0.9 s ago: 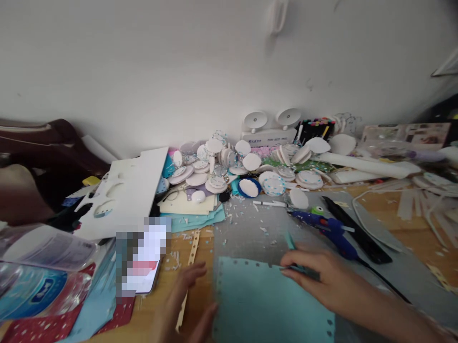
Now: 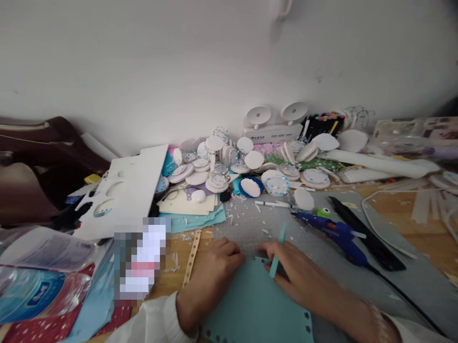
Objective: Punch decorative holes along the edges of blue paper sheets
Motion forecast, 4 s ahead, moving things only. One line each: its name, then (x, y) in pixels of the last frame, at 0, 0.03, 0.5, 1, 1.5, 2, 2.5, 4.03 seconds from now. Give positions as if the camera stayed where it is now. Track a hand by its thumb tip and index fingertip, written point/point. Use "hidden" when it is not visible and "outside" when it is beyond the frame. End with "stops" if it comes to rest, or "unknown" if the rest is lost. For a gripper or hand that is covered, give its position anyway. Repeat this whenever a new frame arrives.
blue paper sheet with punched edges: (256, 307) (256, 307) (257, 311) (255, 313) (266, 314) (262, 315) (265, 308) (257, 307)
teal tweezers: (278, 251) (277, 251) (279, 268) (279, 268) (280, 268) (289, 292) (333, 308) (310, 249)
left hand: (240, 260)/(245, 268) (240, 261)/(246, 268) (240, 272)/(250, 268) (238, 284)/(246, 270) (254, 308)/(254, 268) (264, 314)/(255, 268) (255, 310)/(254, 267) (232, 302)/(236, 252)
right hand: (276, 264)/(265, 259) (275, 264)/(265, 262) (281, 278)/(268, 282) unknown

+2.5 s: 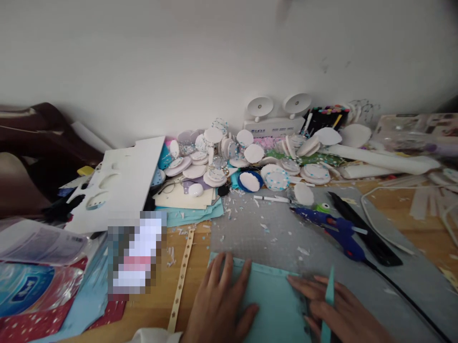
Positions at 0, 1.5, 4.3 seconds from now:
blue paper sheet with punched edges: (261, 303) (253, 301) (232, 291)
teal tweezers: (328, 303) (306, 242) (306, 242)
left hand: (251, 305)/(250, 262) (228, 297)/(232, 247) (278, 342)/(269, 274)
right hand: (316, 319)/(298, 307) (379, 291)/(350, 272) unknown

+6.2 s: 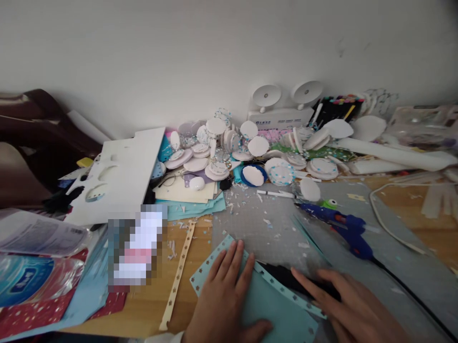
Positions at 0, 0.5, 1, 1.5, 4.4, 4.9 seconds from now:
blue paper sheet with punched edges: (258, 300) (258, 299) (258, 296) (256, 298) (271, 298) (271, 298)
black utility knife: (297, 281) (276, 253) (305, 266) (292, 283) outside outside
blue hot glue gun: (343, 226) (343, 226) (343, 226) (343, 226) (343, 225) (384, 223)
narrow blue punched paper strip: (283, 288) (283, 288) (283, 288) (283, 288) (283, 288) (294, 268)
left hand: (262, 327)/(257, 256) (260, 325)/(245, 249) (270, 329)/(255, 269) (257, 319)/(243, 250) (179, 238)/(164, 217) (242, 250)/(251, 239)
right hand: (336, 305)/(295, 273) (304, 273)/(275, 248) (341, 297)/(316, 263) (331, 306)/(294, 277) (368, 245)/(368, 236) unknown

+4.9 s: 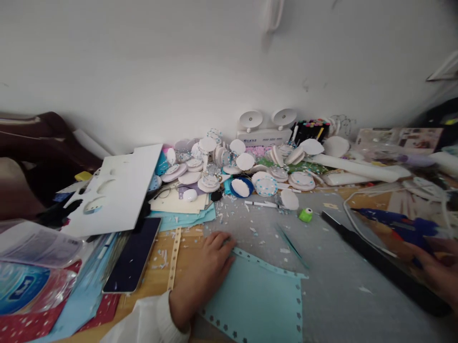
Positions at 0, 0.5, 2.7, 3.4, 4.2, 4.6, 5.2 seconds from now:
blue paper sheet with punched edges: (256, 300) (256, 300) (249, 307) (228, 265) (233, 280) stops
green craft hole punch: (306, 215) (306, 215) hidden (257, 230) (254, 256) (253, 254) (251, 253)
blue hot glue gun: (360, 227) (396, 221) stops
narrow blue punched paper strip: (268, 266) (240, 227) (230, 212) stops
left hand: (231, 257)/(239, 246) (216, 232)/(216, 217) (235, 274)/(223, 284) (233, 250)/(213, 264) (234, 261)/(220, 276) (234, 260)/(226, 277) (234, 260)/(219, 273)

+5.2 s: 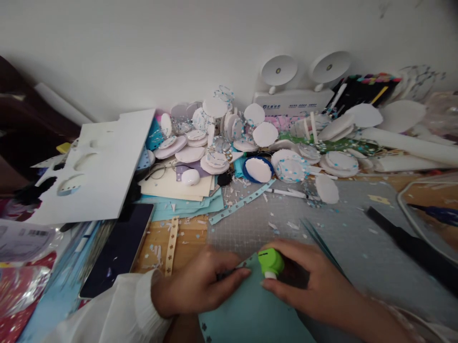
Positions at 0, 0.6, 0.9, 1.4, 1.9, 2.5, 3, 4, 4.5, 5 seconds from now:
blue paper sheet with punched edges: (250, 313) (253, 323) (253, 329) (255, 337) (257, 338) (256, 329) (261, 337) (252, 335) (250, 335) (245, 330)
green craft hole punch: (270, 262) (266, 270) (265, 271) (264, 275) (261, 273) (266, 272) (263, 278) (262, 283) (261, 281) (264, 278)
left hand: (248, 272)/(227, 288) (250, 274)/(234, 292) (250, 274)/(234, 291) (272, 332)/(250, 283) (266, 297)/(247, 284) (250, 278)/(233, 285) (272, 320)/(259, 275) (263, 330)/(262, 284) (254, 276)/(251, 288) (247, 263)/(249, 281)
right hand: (263, 279)/(261, 264) (258, 293)/(259, 279) (257, 296)/(255, 277) (253, 290)/(258, 284) (253, 285)/(259, 286) (259, 287)/(265, 283) (261, 289)/(264, 291) (264, 298)/(259, 292) (254, 297)/(255, 291) (250, 303)/(256, 285)

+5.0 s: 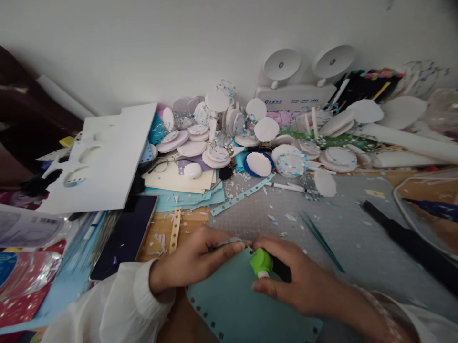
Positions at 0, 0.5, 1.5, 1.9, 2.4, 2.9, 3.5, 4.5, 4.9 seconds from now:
blue paper sheet with punched edges: (243, 305) (248, 308) (246, 298) (250, 296) (253, 306) (244, 293) (255, 305) (255, 299) (248, 302)
green craft hole punch: (261, 262) (262, 264) (264, 256) (267, 255) (262, 257) (267, 255) (264, 254) (266, 250) (267, 259)
left hand: (247, 247)/(247, 265) (261, 288)/(258, 267) (243, 246)/(243, 262) (252, 265)/(253, 250) (263, 279)/(254, 273) (241, 246)/(244, 255) (259, 267)/(256, 217) (251, 261)/(243, 256) (242, 256)/(236, 263)
right hand: (248, 284)/(254, 269) (255, 274)/(250, 268) (253, 276)/(258, 263) (259, 266)/(263, 265) (259, 264)/(253, 260) (257, 273)/(260, 261) (260, 265)/(258, 257) (264, 263)/(259, 250) (266, 270)/(260, 257)

